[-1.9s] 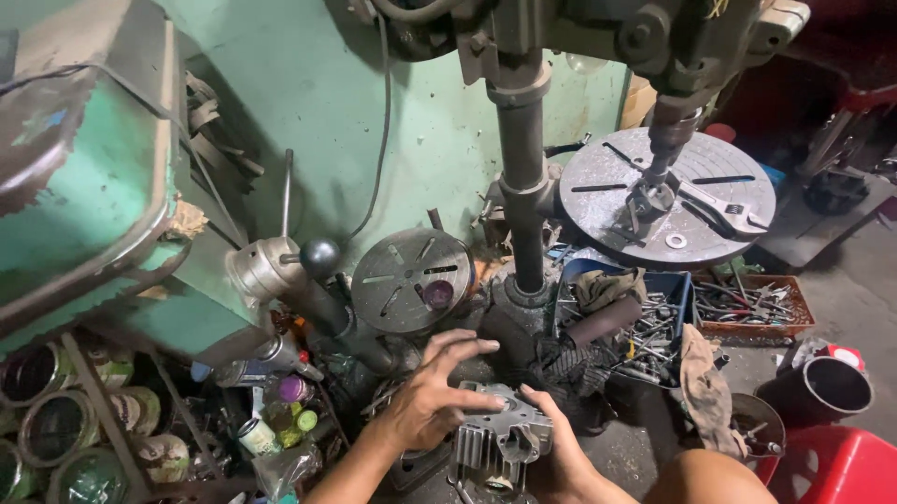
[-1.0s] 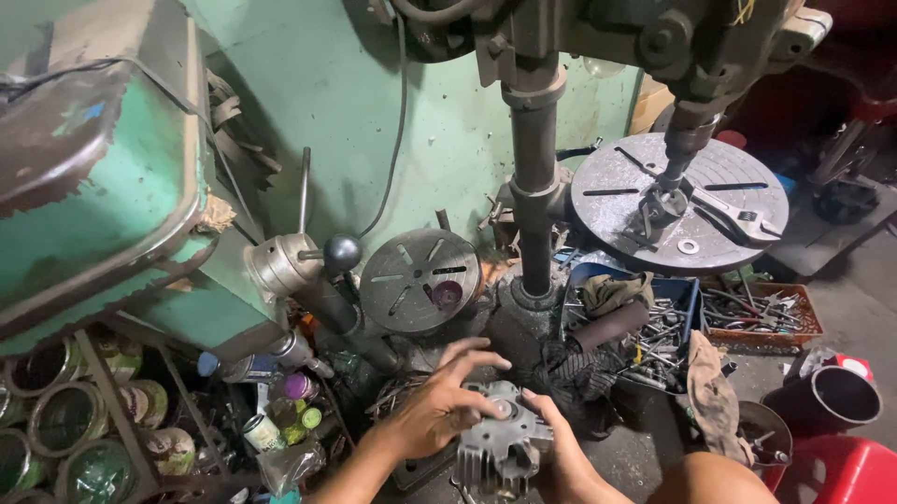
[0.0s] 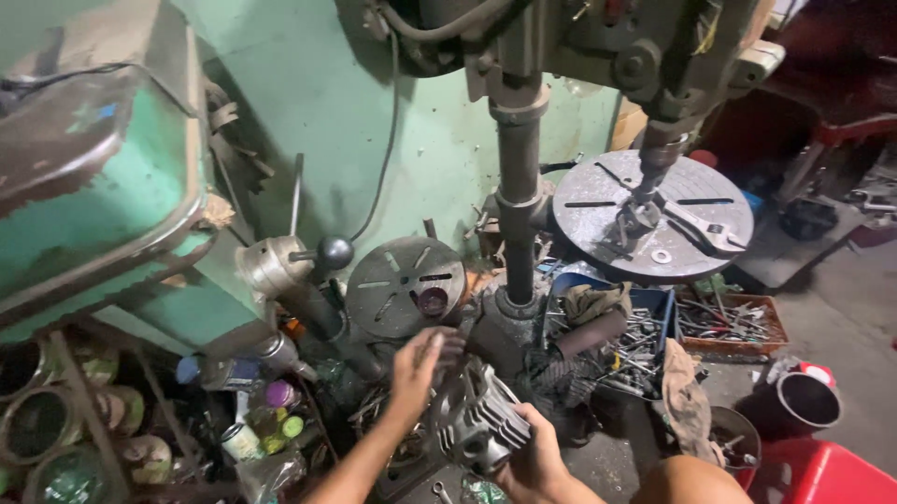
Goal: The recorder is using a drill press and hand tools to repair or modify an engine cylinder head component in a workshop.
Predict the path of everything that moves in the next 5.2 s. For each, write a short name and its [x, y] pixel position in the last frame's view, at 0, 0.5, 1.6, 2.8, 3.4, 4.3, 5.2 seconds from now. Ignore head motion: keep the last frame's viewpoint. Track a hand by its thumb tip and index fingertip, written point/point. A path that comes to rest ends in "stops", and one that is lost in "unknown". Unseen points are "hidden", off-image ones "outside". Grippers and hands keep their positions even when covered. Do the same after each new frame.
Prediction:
finned aluminum cylinder head: [479, 417] [529, 384] [538, 370] [530, 384] [522, 393] [508, 406] [511, 410]
left hand: [440, 340]/[459, 339] [510, 419]/[506, 356] [489, 372]/[477, 319] [438, 318]/[432, 303] [431, 311]/[427, 296] [472, 415]/[483, 386] [474, 421]/[485, 376]
right hand: [513, 406]/[479, 401] [551, 394]/[527, 373] [572, 389]/[549, 369] [562, 397]/[541, 381] [555, 403]/[533, 387] [535, 411]/[513, 402] [540, 408]/[511, 396]

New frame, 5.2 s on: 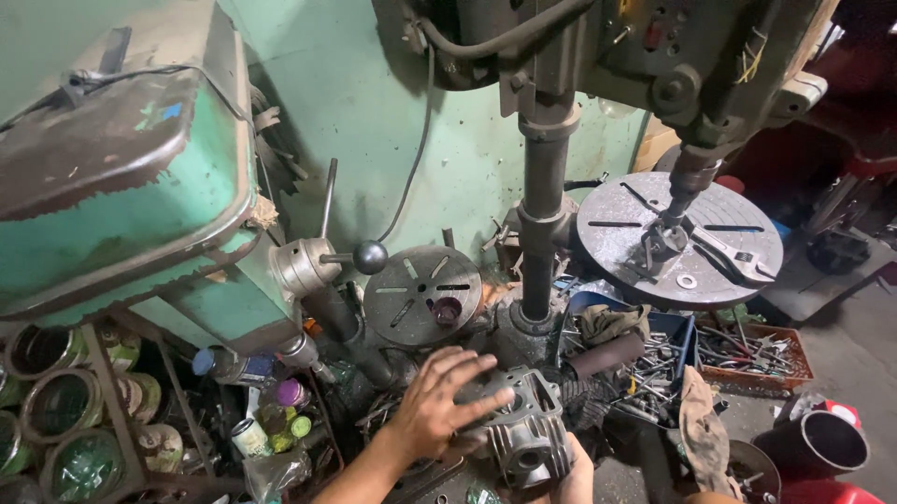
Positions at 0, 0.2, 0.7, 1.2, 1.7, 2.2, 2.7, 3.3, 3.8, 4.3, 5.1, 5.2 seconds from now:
finned aluminum cylinder head: [526, 427] [527, 427] [530, 426] [529, 429] [528, 433] [527, 430] [532, 428] [522, 427] [517, 422] [462, 413] [421, 426] [406, 431]
left hand: [493, 436]/[506, 392] [486, 435]/[496, 385] [451, 337]/[442, 312] [452, 329]/[441, 323] [449, 331]/[437, 322] [448, 327]/[440, 319] [493, 389]/[507, 378] [476, 401]/[502, 380] [509, 468]/[493, 376] [459, 446]/[437, 387] [403, 407]/[412, 403] [380, 410]/[398, 406]

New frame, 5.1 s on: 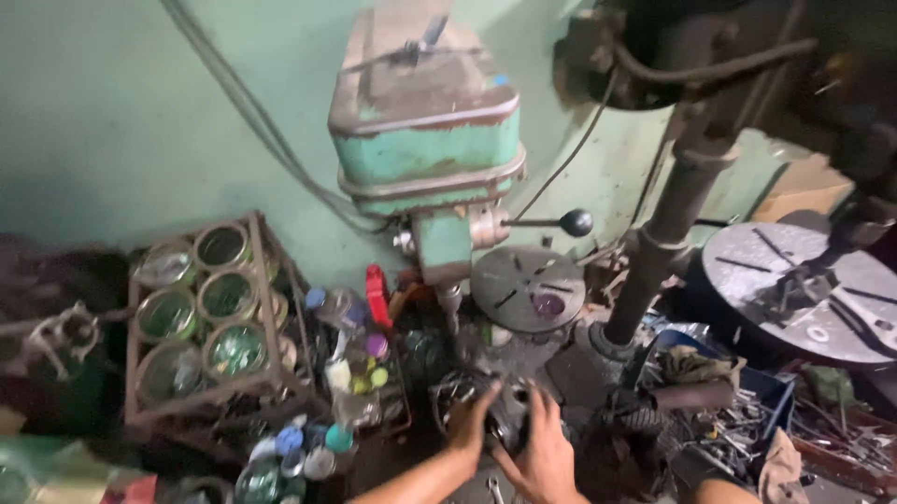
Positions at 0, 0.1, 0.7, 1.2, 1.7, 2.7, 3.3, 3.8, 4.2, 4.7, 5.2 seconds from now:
finned aluminum cylinder head: [510, 413] [495, 415] [460, 384] [457, 375] [457, 367] [452, 366] [458, 372] [463, 370] [461, 370] [465, 373] [470, 369]
steel combination wrench: [495, 491] [495, 491] [495, 491] [495, 491] [495, 491] [495, 491] [495, 491] [495, 491] [506, 467] [523, 433] [409, 426]
left hand: [495, 392]/[496, 394] [473, 389]/[482, 393] [430, 348]/[464, 355] [432, 331]/[465, 350] [431, 328]/[458, 340] [425, 329]/[449, 338] [430, 332]/[455, 340] [436, 329]/[461, 335] [435, 330]/[463, 339] [439, 331]/[462, 340] [443, 352]/[442, 336]
right hand: [495, 449]/[536, 382] [484, 443]/[520, 380] [472, 395]/[483, 371] [470, 375]/[490, 357] [471, 373]/[487, 339] [451, 334]/[455, 321] [509, 334]/[509, 329] outside/[525, 497] unknown

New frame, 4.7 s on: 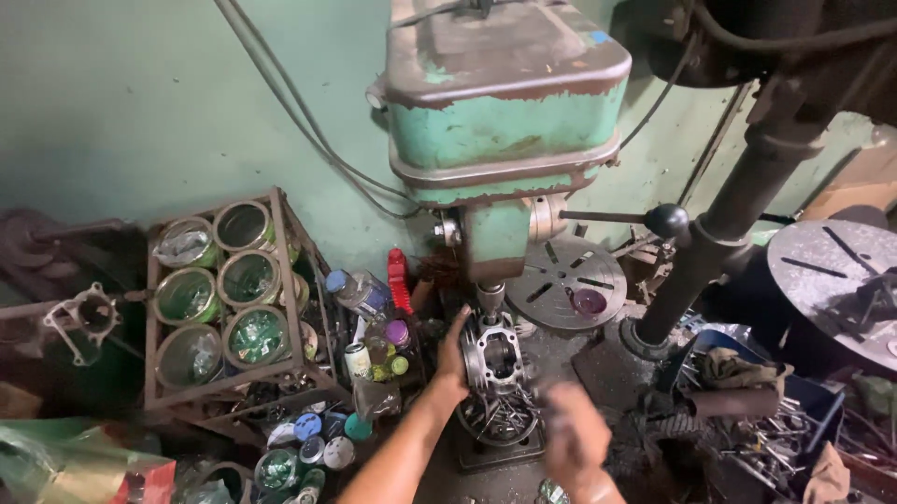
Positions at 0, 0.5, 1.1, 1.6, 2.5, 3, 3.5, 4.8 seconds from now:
finned aluminum cylinder head: [493, 356] [496, 349] [493, 361] [493, 355] [487, 362] [499, 363] [493, 345] [474, 351]
steel combination wrench: [561, 427] [435, 415] [486, 340] [514, 297] [520, 283] [582, 242] hidden [510, 325]
left hand: [466, 311]/[491, 320] [469, 331]/[467, 313] [466, 315]/[486, 328] [464, 319]/[491, 326] [463, 315]/[492, 322] [468, 321]/[498, 326] [405, 229]/[374, 214] [454, 309]/[461, 314]
right hand: [562, 401]/[552, 385] [450, 396]/[444, 369] [521, 350]/[515, 348] [544, 287]/[535, 298] [524, 270]/[513, 277] [565, 259]/[565, 271] [506, 350]/[509, 340] [493, 354]/[513, 334]

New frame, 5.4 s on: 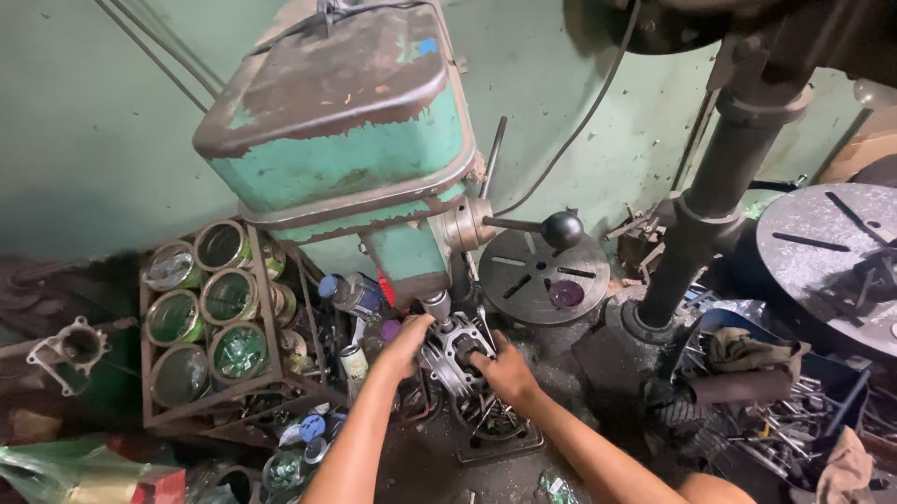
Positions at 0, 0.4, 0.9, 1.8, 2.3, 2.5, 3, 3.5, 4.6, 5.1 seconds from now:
steel combination wrench: [486, 328] [487, 333] [484, 329] [510, 328] stops
right hand: [472, 356]/[482, 335] [472, 361]/[487, 338] [473, 358]/[480, 337] [492, 336]/[499, 336] [490, 334]/[508, 334] [491, 336]/[501, 335] [492, 336]/[500, 335] [492, 336]/[500, 333] [491, 341]/[515, 341] [494, 344]/[515, 341]

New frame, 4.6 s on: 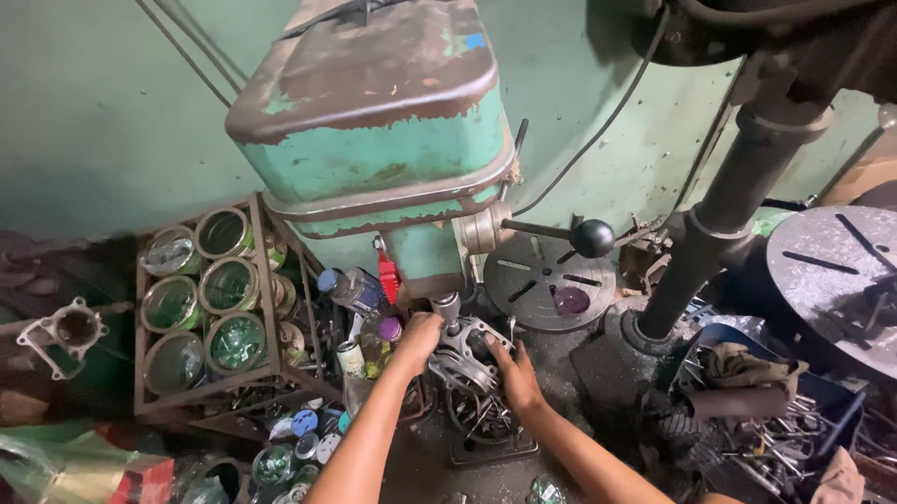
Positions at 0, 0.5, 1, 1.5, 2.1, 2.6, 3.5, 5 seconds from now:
right hand: [493, 340]/[515, 341] [495, 342]/[515, 342] [492, 344]/[516, 343] [492, 340]/[504, 337] [494, 339]/[500, 335] [492, 342]/[514, 341] [492, 343]/[515, 346] [465, 369]/[483, 344]

